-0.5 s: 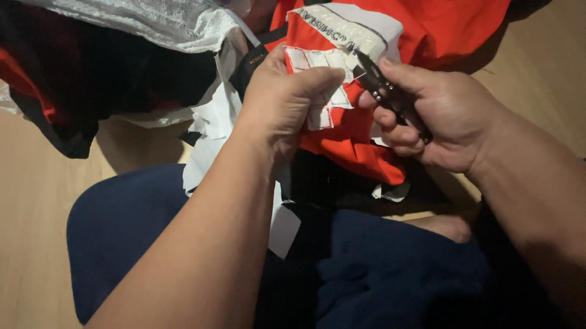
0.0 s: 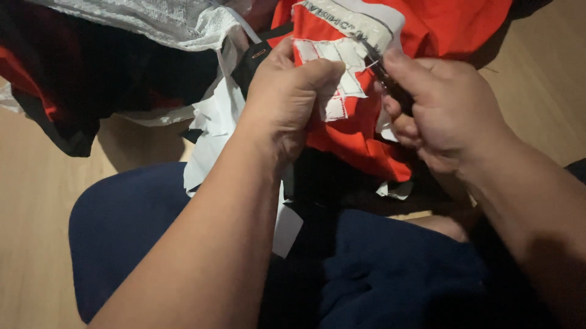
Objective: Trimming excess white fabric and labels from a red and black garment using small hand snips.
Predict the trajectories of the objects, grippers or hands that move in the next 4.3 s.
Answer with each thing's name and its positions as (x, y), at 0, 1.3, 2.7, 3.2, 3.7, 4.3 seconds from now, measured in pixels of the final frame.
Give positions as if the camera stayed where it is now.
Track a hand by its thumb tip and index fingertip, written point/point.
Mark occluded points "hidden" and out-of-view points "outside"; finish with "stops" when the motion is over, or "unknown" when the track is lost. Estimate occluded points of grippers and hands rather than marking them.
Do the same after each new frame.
red and black garment with white embroidery backing: (357, 99) (355, 101) (355, 111) (357, 110) (359, 102) (369, 110)
small black hand snips: (390, 82) (398, 96) (400, 78) (403, 91) hidden hidden
left hand: (340, 65)/(330, 44) (336, 76)/(327, 43) (348, 82)/(340, 55) (349, 81)/(345, 54) (344, 52)/(336, 43) (363, 65)/(356, 49)
right hand: (386, 46)/(392, 93) (395, 67)/(378, 109) (396, 44)/(384, 98) (384, 57)/(387, 93) (385, 74)/(391, 103) (387, 63)/(396, 89)

